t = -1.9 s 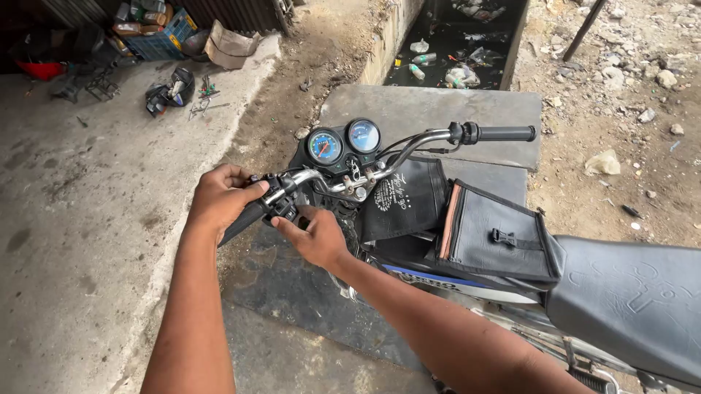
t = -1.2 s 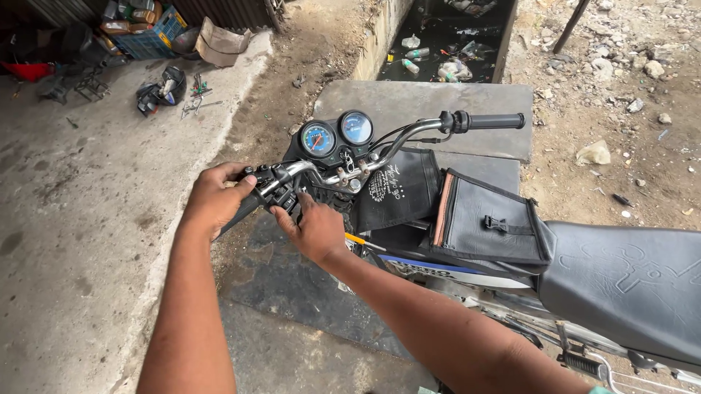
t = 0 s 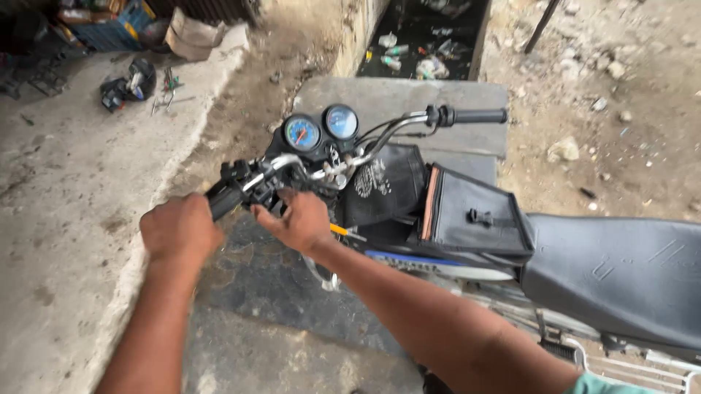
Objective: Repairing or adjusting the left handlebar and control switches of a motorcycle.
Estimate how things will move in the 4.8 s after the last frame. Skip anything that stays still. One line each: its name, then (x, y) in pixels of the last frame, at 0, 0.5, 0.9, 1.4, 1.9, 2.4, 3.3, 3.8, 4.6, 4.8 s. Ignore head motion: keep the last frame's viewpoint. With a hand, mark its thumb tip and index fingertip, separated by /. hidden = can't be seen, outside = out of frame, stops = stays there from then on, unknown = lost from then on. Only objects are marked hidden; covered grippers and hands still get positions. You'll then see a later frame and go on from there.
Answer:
screwdriver with green handle and orange shaft: (338, 230) (335, 233) (335, 236) (334, 241) hidden hidden hidden (324, 260) stops
black handlebar switch housing: (264, 194) (258, 189) (255, 190) (258, 191) (256, 184) (251, 181) (244, 188) (246, 188) stops
black clutch lever with bracket: (222, 182) (220, 172) (159, 221) (162, 222) (162, 222) (162, 218) (157, 222) (157, 222) (169, 218) (165, 218)
left hand: (208, 231)/(198, 216) (231, 187)/(200, 161) (237, 167)/(223, 164) (243, 168)/(224, 156) (236, 164)/(226, 160) (230, 165)/(224, 162) (230, 161)/(229, 172) (229, 166)/(225, 175) (228, 166)/(219, 173) (233, 165)/(218, 171)
right hand: (253, 211)/(280, 209) (248, 210)/(276, 210) (245, 211)/(274, 218) (249, 211)/(275, 212) (251, 208)/(277, 208) (247, 205)/(277, 213) (238, 214)/(266, 218) stops

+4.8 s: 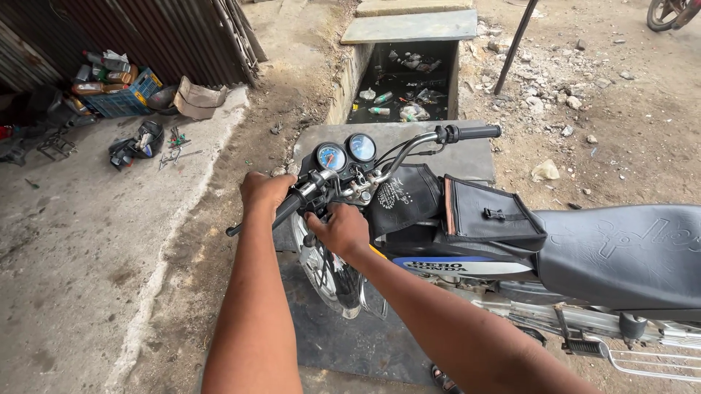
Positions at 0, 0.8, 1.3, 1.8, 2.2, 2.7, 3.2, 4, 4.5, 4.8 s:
screwdriver with green handle and orange shaft: (377, 252) (389, 222) (391, 218) (394, 221) (396, 223) (396, 219) (393, 215) stops
black handlebar switch housing: (312, 193) (319, 189) (316, 190) (321, 189) (323, 191) (322, 192) (322, 192) (328, 193) (319, 190) (320, 193)
black clutch lever with bracket: (237, 229) (291, 181) (293, 181) (301, 178) (302, 175) (302, 178) (295, 177) (254, 220) (298, 180) (242, 229)
left hand: (294, 178)/(278, 187) (288, 179)/(292, 184) (293, 181)/(287, 188) (301, 176)/(286, 198) (300, 178)/(294, 194) (302, 173)/(285, 199) (314, 181)/(300, 184) (317, 163)/(294, 179) (298, 167)/(300, 175) (307, 171)/(310, 172)
right hand: (307, 217)/(329, 224) (316, 211)/(337, 208) stops

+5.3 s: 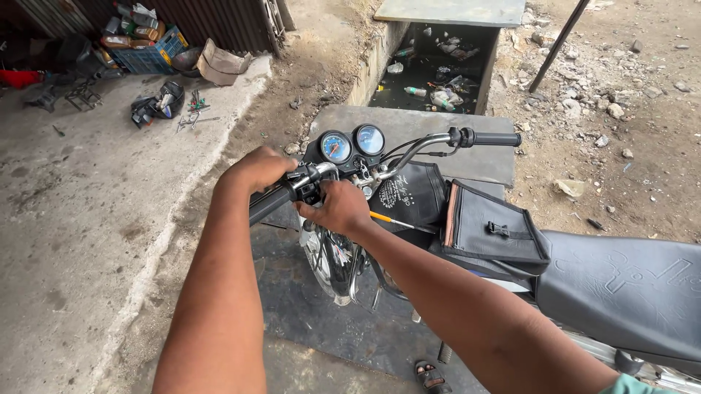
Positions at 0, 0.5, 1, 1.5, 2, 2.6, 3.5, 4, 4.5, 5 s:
screwdriver with green handle and orange shaft: (380, 217) (378, 216) (380, 214) (380, 207) (383, 215) (377, 220) (355, 226) (360, 223) (365, 219) (367, 219)
black clutch lever with bracket: (259, 196) (220, 212) (279, 177) (272, 181) (290, 174) (232, 207) (235, 211) (232, 212) (242, 210) (239, 208)
left hand: (296, 163)/(285, 178) (293, 168)/(292, 175) (298, 202)/(273, 187) (261, 202)/(258, 197) (294, 162)/(287, 166) (307, 156)/(296, 166) (314, 176)/(299, 175) (299, 162)/(302, 181) stops
right hand: (296, 210)/(325, 208) (297, 206)/(326, 207) (298, 206)/(330, 201) (299, 204)/(324, 198) (302, 206)/(328, 204) (301, 202)/(328, 194) (304, 158)/(324, 182) (308, 154)/(326, 182) (311, 159)/(333, 180) (311, 159)/(328, 180)

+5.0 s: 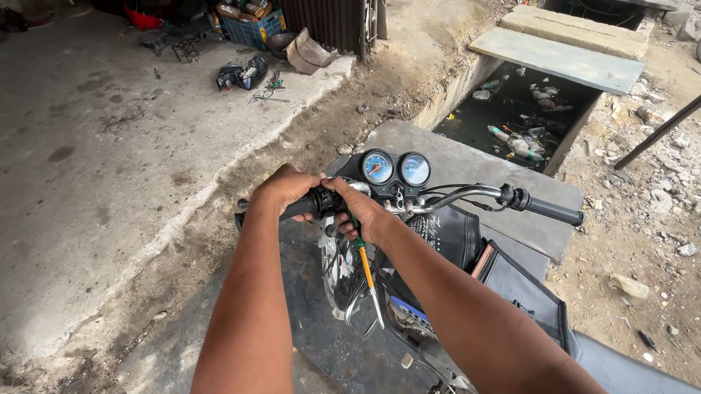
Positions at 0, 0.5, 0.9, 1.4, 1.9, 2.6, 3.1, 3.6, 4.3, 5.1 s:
screwdriver with green handle and orange shaft: (364, 258) (360, 259) (370, 256) (386, 218) (402, 178) (402, 167) (401, 181) (405, 172) (399, 195) (397, 192)
black clutch lever with bracket: (245, 204) (255, 198) (264, 197) stops
left hand: (322, 177)/(315, 191) (313, 164)/(305, 169) (316, 198)/(317, 200) (324, 179)/(317, 190) (320, 182)/(306, 183) (312, 182)/(314, 188) stops
right hand: (326, 179)/(338, 204) (325, 177)/(339, 206) (320, 177)/(334, 208) (332, 177)/(328, 157) (324, 208)/(308, 172) (325, 206)/(312, 186) (326, 210)/(309, 175) (323, 212)/(310, 189) (317, 211)/(303, 177) (316, 211)/(304, 184)

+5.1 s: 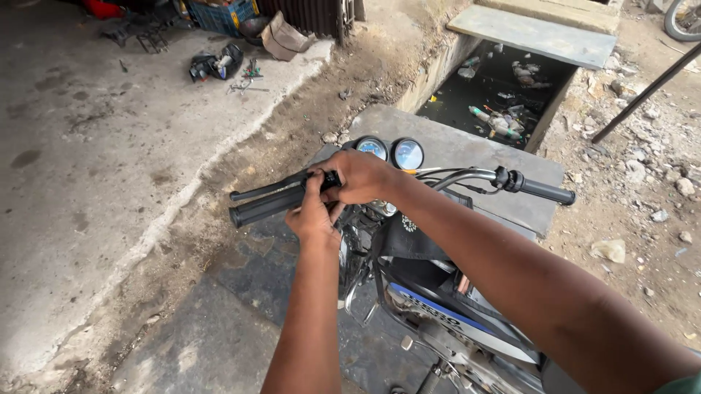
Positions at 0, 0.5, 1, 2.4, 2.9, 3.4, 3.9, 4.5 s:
screwdriver with green handle and orange shaft: (410, 172) hidden hidden (409, 151) (405, 149) (427, 156) (404, 175) (404, 173)
black clutch lever with bracket: (268, 189) (268, 189) (268, 189) (289, 180) (263, 180) stops
left hand: (318, 167)/(317, 175) (319, 164)/(319, 173) (298, 168)/(317, 171) (285, 228)/(277, 220) (339, 225)/(333, 221) (307, 195)/(307, 184) (295, 180)/(306, 176) (303, 164)/(309, 181)
right hand: (325, 195)/(310, 167) (327, 193)/(311, 162) (329, 186)/(317, 163) (337, 209)/(320, 169) (330, 201)/(320, 169) (318, 197)/(310, 167) (313, 196)/(304, 164) (321, 192)/(309, 159)

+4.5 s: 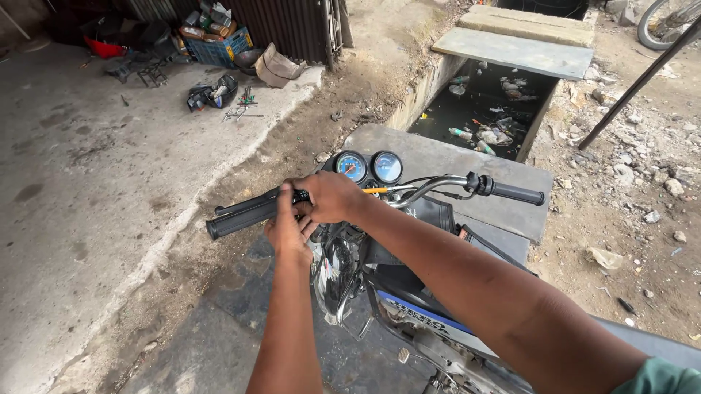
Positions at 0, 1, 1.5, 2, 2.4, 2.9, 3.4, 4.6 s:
screwdriver with green handle and orange shaft: (375, 190) (379, 183) (393, 173) (414, 174) (414, 173) (388, 177) (379, 179) hidden
left hand: (281, 187)/(290, 203) (283, 184)/(285, 203) (285, 180)/(302, 201) (290, 179)/(305, 207) (292, 177)/(309, 203) (294, 179)/(315, 209) (294, 183)/(307, 215) (315, 219)/(309, 206)
right hand: (298, 212)/(286, 182) (296, 208)/(295, 199) (292, 210)/(294, 186) (298, 214)/(303, 191) (302, 216)/(305, 191) (315, 225)/(300, 188) (311, 223)/(297, 193) (302, 190)/(297, 180)

